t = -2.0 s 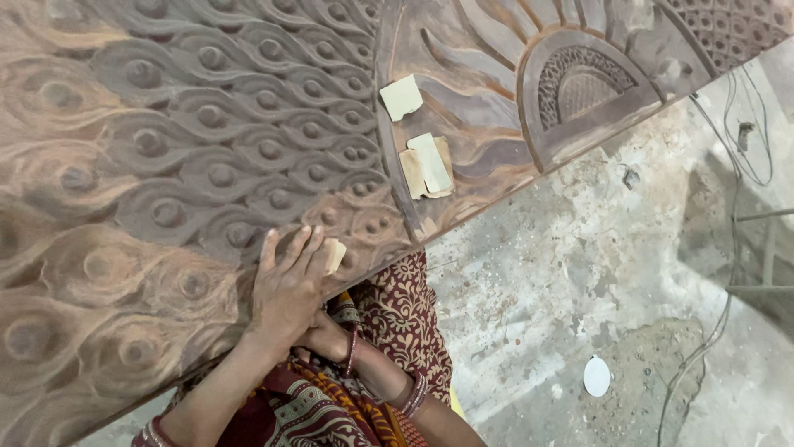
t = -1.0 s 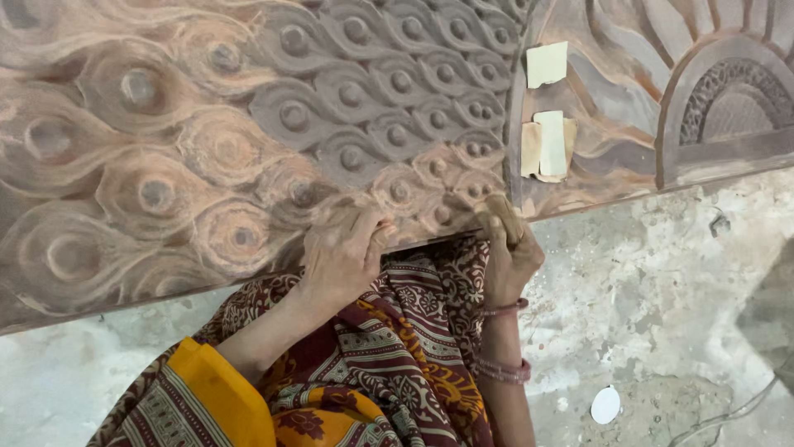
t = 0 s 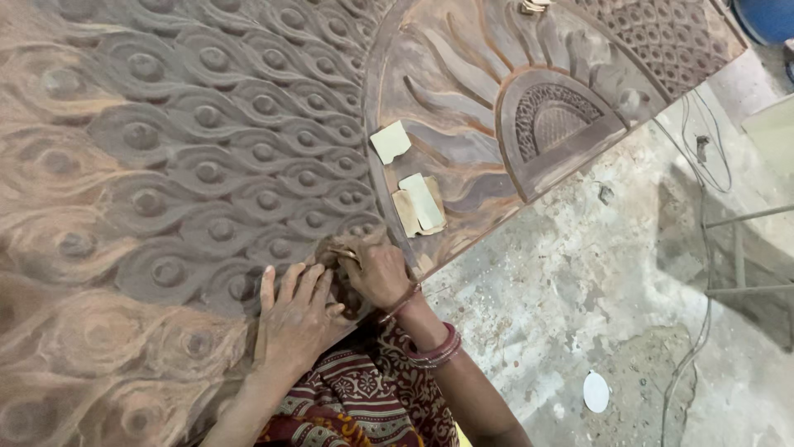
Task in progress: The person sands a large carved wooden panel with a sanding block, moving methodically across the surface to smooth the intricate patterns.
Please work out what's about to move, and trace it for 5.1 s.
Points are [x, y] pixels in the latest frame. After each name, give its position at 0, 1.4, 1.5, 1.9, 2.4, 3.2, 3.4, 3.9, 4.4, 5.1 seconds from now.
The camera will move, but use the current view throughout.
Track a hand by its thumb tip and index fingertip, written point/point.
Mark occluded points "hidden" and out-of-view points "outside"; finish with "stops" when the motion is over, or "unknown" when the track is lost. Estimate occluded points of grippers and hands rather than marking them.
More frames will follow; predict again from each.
small folded sandpaper piece: [344, 253] [345, 337] [360, 323] [325, 285] [323, 291] [333, 274] [349, 268] [306, 310] [284, 308] [296, 317]
left hand: [337, 311]/[324, 276] [324, 357]/[319, 322] [329, 355]/[317, 304] [338, 357]/[311, 301] [331, 361]/[308, 312] [325, 371]/[303, 322] [326, 370]/[304, 322] [324, 371]/[301, 329] [305, 368]/[288, 346] [290, 372]/[279, 341]
right hand: [344, 259]/[341, 245] [341, 339]/[336, 320] [355, 320]/[351, 302] [335, 286]/[324, 269] [335, 291]/[323, 277] [331, 273]/[326, 265] [342, 272]/[344, 263] [309, 306]/[301, 294] [313, 324]/[287, 293] [324, 322]/[295, 296]

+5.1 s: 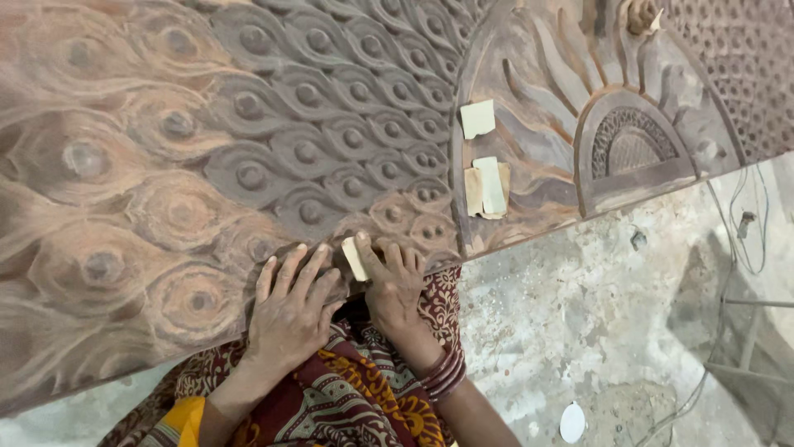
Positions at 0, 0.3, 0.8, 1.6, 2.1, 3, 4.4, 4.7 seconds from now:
small folded sandpaper piece: [356, 258] [354, 254] [370, 259] [359, 247] [357, 227] [335, 246] [357, 260] [365, 254]
left hand: [336, 306]/[335, 275] [347, 303]/[337, 262] [352, 270]/[371, 238] [346, 257]/[357, 239] [353, 232]/[354, 213] [337, 247]/[322, 251] [349, 261]/[356, 245] [353, 269]/[360, 241]
right hand: [378, 272]/[363, 237] [370, 274]/[361, 237] [392, 284]/[387, 231] [636, 173]/[654, 130] [385, 265]/[404, 236] [375, 265]/[385, 242] [571, 287]/[512, 217] [605, 298]/[575, 251]

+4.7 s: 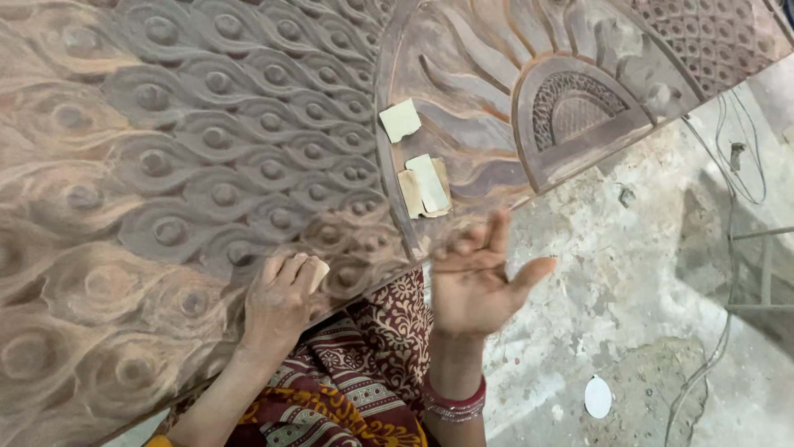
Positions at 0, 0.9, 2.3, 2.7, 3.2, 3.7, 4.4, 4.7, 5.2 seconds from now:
small folded sandpaper piece: [318, 273] [313, 273] [311, 255] [304, 283] [317, 264] [312, 286] [302, 280] [308, 286] [299, 281]
left hand: [309, 291]/[308, 261] [297, 288]/[299, 267] [300, 279]/[299, 263] [303, 279]/[302, 266] [304, 276]/[306, 267] [301, 282]/[309, 259] [304, 326]/[298, 302] [311, 335]/[293, 292] [311, 337]/[303, 287]
right hand: [552, 266]/[500, 225] [714, 326]/[667, 209] [293, 359]/[314, 307] [295, 347]/[316, 296] [299, 341]/[321, 292] [322, 294]/[314, 248] [323, 292]/[303, 261] [324, 284]/[310, 261] [313, 275]/[299, 259]

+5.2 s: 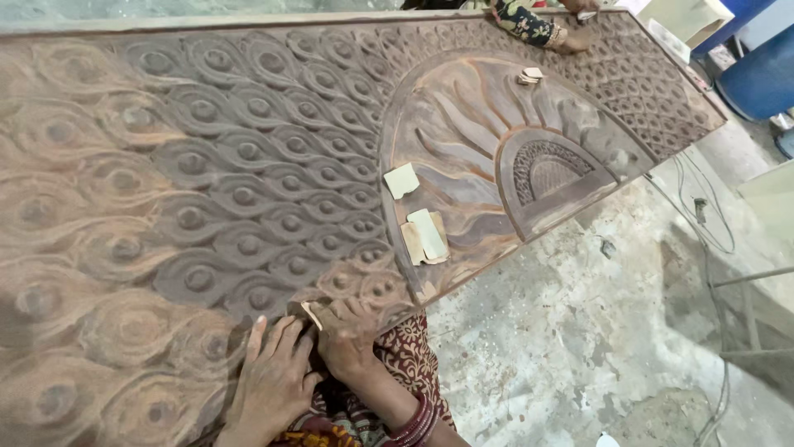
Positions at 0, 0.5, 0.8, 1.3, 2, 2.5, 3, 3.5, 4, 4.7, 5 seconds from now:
small folded sandpaper piece: [311, 314] [311, 308] [307, 311] [293, 319] [300, 326] [299, 348] [289, 332] [284, 323] [283, 321] [281, 318] [330, 323]
left hand: [323, 369]/[315, 320] [323, 377]/[311, 324] [316, 383]/[308, 329] [312, 364]/[306, 343] [301, 360]/[300, 317] [300, 363]/[305, 320] [288, 357]/[275, 319] [280, 364]/[267, 334] [277, 370]/[262, 337] [285, 375]/[258, 334] [290, 359]/[258, 317]
right hand: [325, 309]/[312, 293] [328, 316]/[311, 299] [323, 318]/[304, 301] [307, 334]/[297, 305] [302, 340]/[286, 311] [294, 355]/[287, 322] [301, 336]/[290, 317] [299, 328]/[284, 308] [297, 324]/[283, 313] [306, 335]/[289, 315] [337, 318]/[334, 321]

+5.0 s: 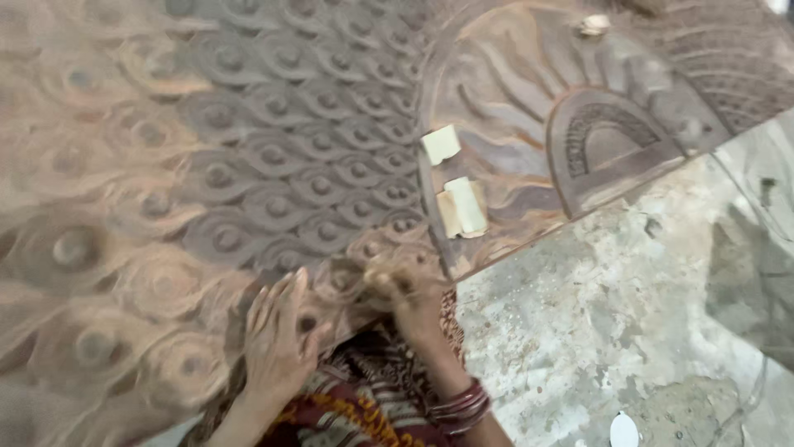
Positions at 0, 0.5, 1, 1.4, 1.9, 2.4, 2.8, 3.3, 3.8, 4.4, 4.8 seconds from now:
small folded sandpaper piece: [376, 276] [369, 244] [349, 239] [363, 237] [354, 242] [355, 244] [349, 242] [348, 243] [347, 243] [362, 234] [341, 212]
left hand: [335, 307]/[309, 260] [335, 323]/[335, 279] [353, 310]/[344, 271] [350, 314]/[349, 274] [345, 304]/[336, 273] [342, 315]/[341, 281] [349, 314]/[345, 280] [352, 314]/[336, 276] [352, 313]/[339, 273] [351, 267]/[351, 212] [329, 233]/[337, 209]
right hand: [383, 272]/[379, 274] [370, 250]/[369, 240] [365, 246]/[360, 235] [363, 243]/[374, 237] [354, 246]/[367, 246] [352, 250]/[358, 247] [351, 249]/[359, 246] [349, 248]/[357, 244] [351, 246]/[355, 241] [362, 245]/[366, 224] [378, 239]/[384, 210]

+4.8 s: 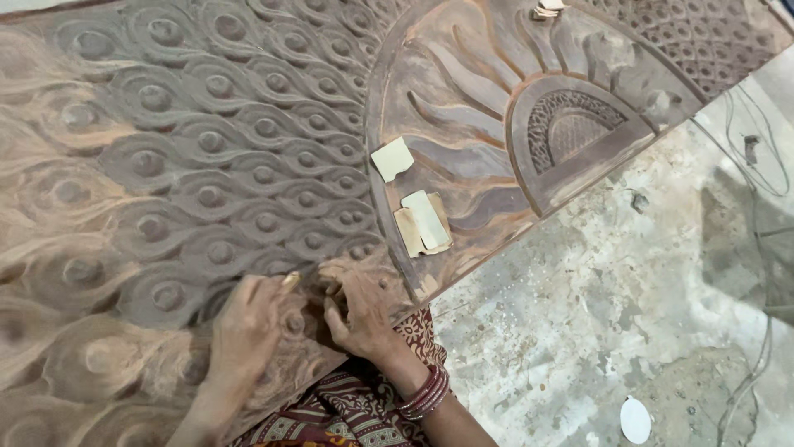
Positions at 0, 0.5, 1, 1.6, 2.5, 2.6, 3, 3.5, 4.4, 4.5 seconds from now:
small folded sandpaper piece: [289, 281] [273, 315] [280, 316] [289, 318] [281, 314] [288, 304] [308, 306] [298, 344] [294, 332] [308, 321]
left hand: [281, 305]/[283, 278] [275, 320]/[273, 304] [285, 326]/[267, 305] [285, 332]/[270, 317] [283, 325]/[269, 312] [288, 324]/[280, 308] [288, 329]/[287, 306] [298, 331]/[290, 301] [287, 341]/[296, 319] [294, 339]/[303, 316]
right hand: [330, 301]/[328, 271] [331, 279]/[336, 259] [337, 275]/[335, 262] [337, 273]/[337, 257] [337, 273]/[338, 258] [337, 273]/[337, 259] [338, 269]/[337, 257] [338, 266]/[337, 255] [453, 262]/[432, 235] [478, 268]/[466, 234]

